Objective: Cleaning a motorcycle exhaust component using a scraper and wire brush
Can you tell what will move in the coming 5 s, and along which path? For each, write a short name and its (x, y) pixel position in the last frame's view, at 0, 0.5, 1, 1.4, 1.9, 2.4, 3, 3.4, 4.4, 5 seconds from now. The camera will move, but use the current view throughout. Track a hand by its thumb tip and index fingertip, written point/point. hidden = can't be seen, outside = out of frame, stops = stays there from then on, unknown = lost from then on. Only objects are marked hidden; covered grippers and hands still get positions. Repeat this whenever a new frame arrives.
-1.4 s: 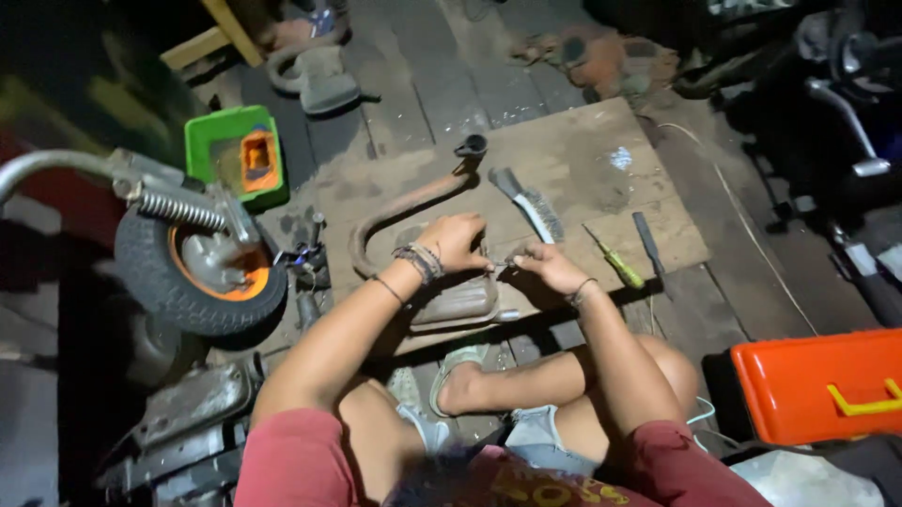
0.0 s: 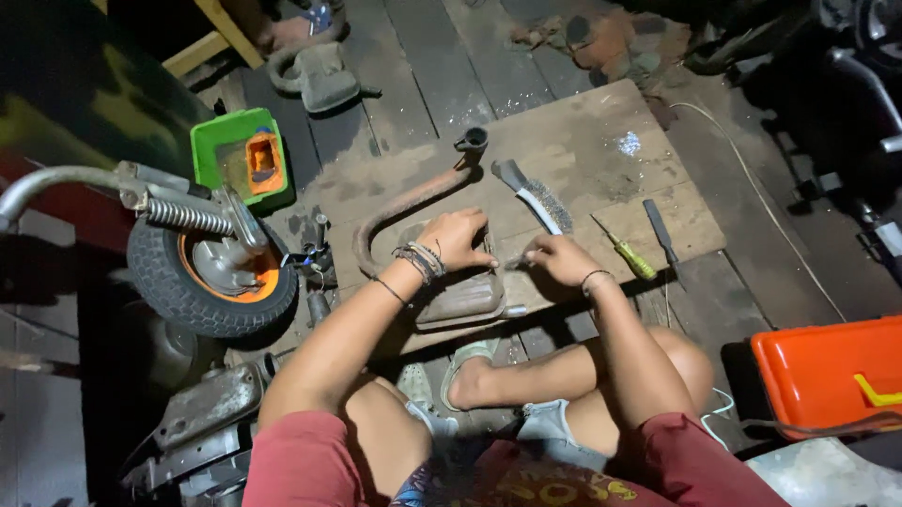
rusty exhaust muffler with curved pipe: (451, 276) (450, 276) (445, 278) (443, 282) (432, 284) (441, 280) (445, 266) (445, 270) stops
long metal bolt: (516, 262) (525, 257) (523, 257) (521, 242) (489, 247) (510, 221) (516, 203) (528, 194) (501, 251) (492, 244)
left hand: (494, 264)/(478, 235) (496, 264)/(479, 236) (493, 265)/(478, 237) (480, 273)/(471, 244) (450, 286)/(443, 261) (457, 274)/(449, 248) (461, 235)/(450, 218) (454, 227)/(444, 211) (458, 230)/(450, 216) (464, 235)/(454, 217)
right hand: (527, 255)/(524, 254) (533, 248)/(534, 247) (529, 257)/(530, 250) (520, 253)/(524, 242) (493, 253)/(492, 240) (515, 233)/(516, 217) (511, 204)/(515, 199) (521, 198)/(522, 194) (483, 274)/(489, 247) (487, 264)/(492, 252)

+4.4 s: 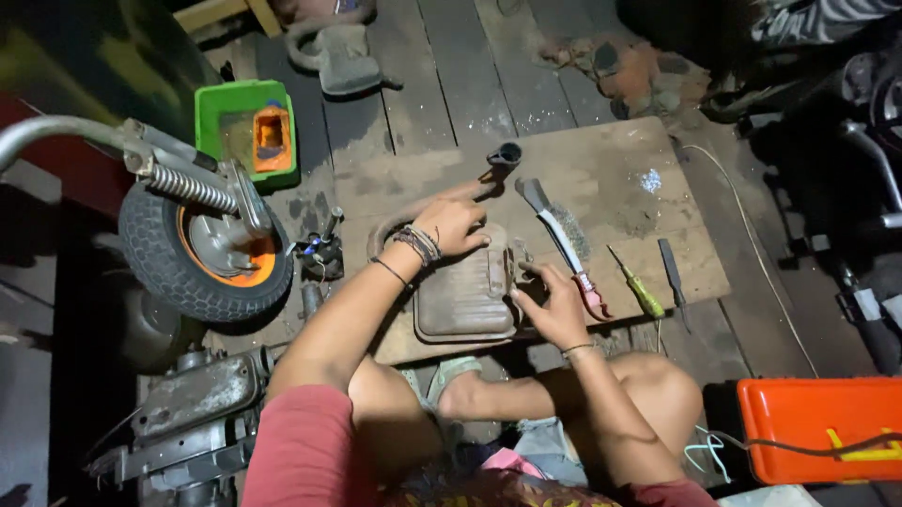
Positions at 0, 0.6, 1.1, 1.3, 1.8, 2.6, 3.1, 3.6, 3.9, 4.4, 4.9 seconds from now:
rusty exhaust muffler with curved pipe: (459, 279) (461, 281) (470, 282) (476, 277) (483, 268) (497, 261) stops
long metal bolt: (531, 269) (523, 261) (518, 241) (517, 231) (520, 213) (621, 223) (602, 251) hidden hidden hidden hidden
left hand: (484, 240)/(477, 224) (492, 246)/(483, 227) (485, 242)/(475, 224) (482, 241)/(474, 223) (478, 240)/(470, 222) (490, 237)/(488, 209) (520, 223)/(513, 208) (501, 231)/(501, 210) (494, 235)/(489, 214) (469, 256)/(467, 234) (446, 283)/(448, 255)
right hand: (510, 290)/(519, 264) (515, 280)/(521, 268) (528, 252)/(532, 240) (532, 239)/(535, 227) (532, 217)/(540, 206) (611, 227)/(614, 211) (593, 264)/(603, 244) (574, 269)/(585, 248) (572, 270)/(581, 248) (557, 277)/(564, 255) (555, 282)/(563, 277)

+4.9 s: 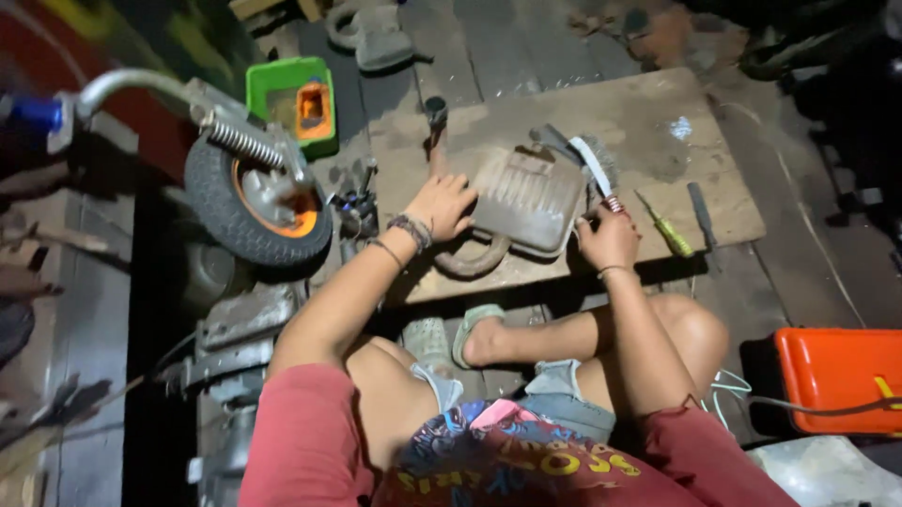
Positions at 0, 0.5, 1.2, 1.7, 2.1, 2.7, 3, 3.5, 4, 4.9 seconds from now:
rusty exhaust muffler with curved pipe: (519, 201) (511, 198) (459, 178) (398, 207) (397, 207) (394, 206) (387, 208) (384, 201) (381, 199) (378, 220)
left hand: (471, 222)/(474, 195) (436, 205)/(411, 199) (404, 177)/(374, 169) (367, 186)/(334, 182) unknown
right hand: (579, 223)/(587, 219) (571, 206)/(579, 203) (516, 190)/(512, 198) (457, 182)/(435, 194) (550, 164)/(558, 158) (591, 192)/(608, 197) (582, 190)/(598, 191) (423, 217)/(419, 230) (440, 214)/(440, 220) (449, 203)/(449, 199)

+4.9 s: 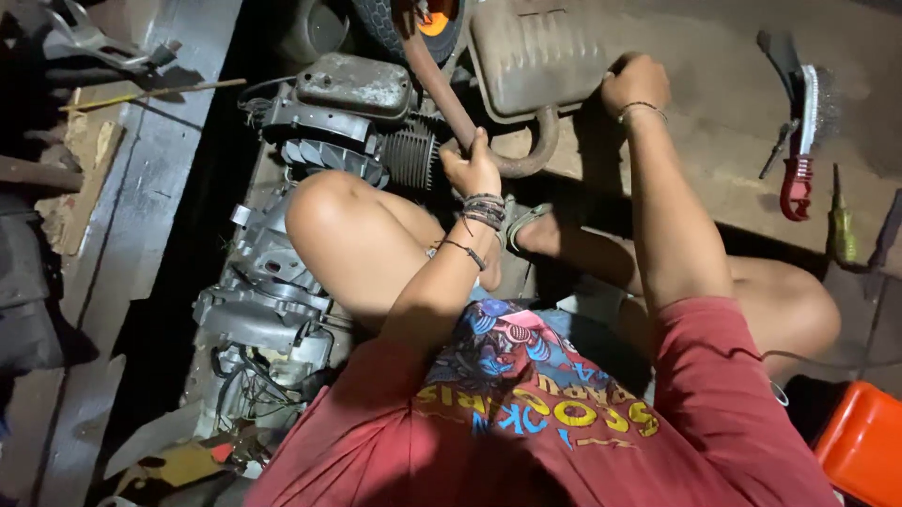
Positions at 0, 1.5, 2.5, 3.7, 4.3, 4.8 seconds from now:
rusty exhaust muffler with curved pipe: (528, 56) (505, 46) stops
wire brush with red handle: (806, 138) (816, 125) (868, 104) (851, 135) stops
black scraper tool: (781, 59) (781, 59) (781, 59) (810, 96) (827, 113) (695, 102)
left hand: (480, 132)/(463, 142) (664, 48)/(654, 22) (685, 30)/(685, 23) outside outside (658, 26)/(647, 21)
right hand: (612, 78)/(612, 75) (785, 144)/(817, 144) (826, 126)/(855, 125) (776, 138)/(801, 151) (813, 164)/(834, 168) (724, 126)/(719, 126)

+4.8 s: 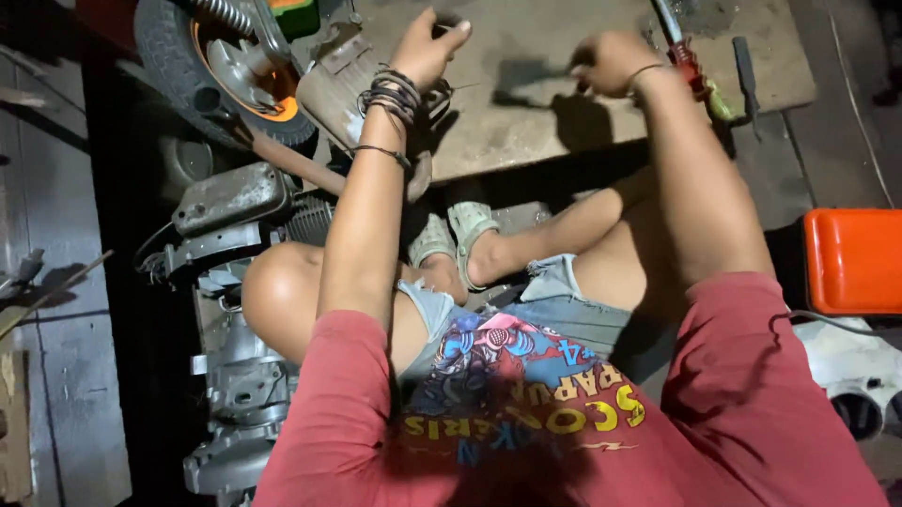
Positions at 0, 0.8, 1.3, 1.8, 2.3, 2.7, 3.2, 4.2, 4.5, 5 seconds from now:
rusty exhaust muffler with curved pipe: (350, 106) (367, 105) (366, 98) (371, 96) stops
black scraper tool: (536, 73) (510, 114) (494, 128) (482, 127) (487, 136) (499, 92) (507, 96) (541, 50) (487, 134) (515, 132)
left hand: (469, 30)/(460, 30) (449, 93)/(446, 78) (444, 86)/(445, 69) (451, 99)/(440, 67) (441, 97)/(439, 72) (442, 99)/(439, 72) (442, 101)/(440, 69) (430, 97)/(429, 64) (432, 101)/(428, 70) (432, 99)/(428, 72)
right hand: (575, 78)/(573, 79) (548, 125)/(544, 112) (530, 127)/(519, 107) (522, 128)/(511, 107) (525, 132)/(512, 114) (537, 108)/(532, 87) (545, 114)/(537, 93) (568, 89)/(565, 69) (522, 136)/(514, 124) (555, 129)/(545, 124)

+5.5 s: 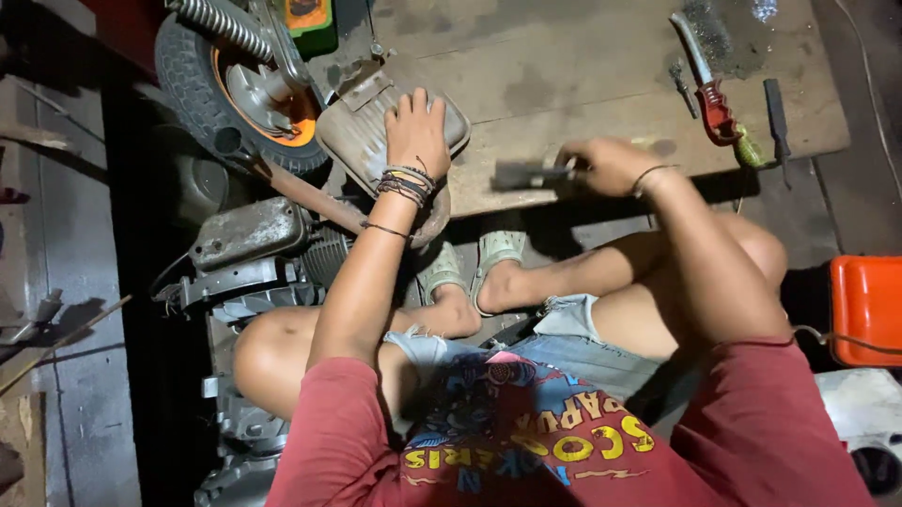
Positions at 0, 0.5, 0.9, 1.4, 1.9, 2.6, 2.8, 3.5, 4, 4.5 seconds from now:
black scraper tool: (527, 173) (556, 170) (596, 102) (574, 117) (557, 114) (510, 183) (536, 139) (535, 143) (548, 121) (591, 108)
left hand: (442, 144)/(436, 109) (457, 153)/(453, 120) (461, 150)/(461, 138) (458, 147)/(460, 138) (458, 143)/(461, 135) (460, 140)/(461, 137) (459, 144)/(461, 138) (458, 145)/(461, 137) stops
right hand: (580, 172)/(568, 166) (603, 163)/(592, 155) (631, 131)/(625, 120) (614, 145)/(603, 131) (590, 145)/(582, 125) (549, 184)/(538, 170) (566, 157)/(558, 138) (571, 161)/(564, 142) (587, 144)/(581, 131) (627, 133)/(621, 122)

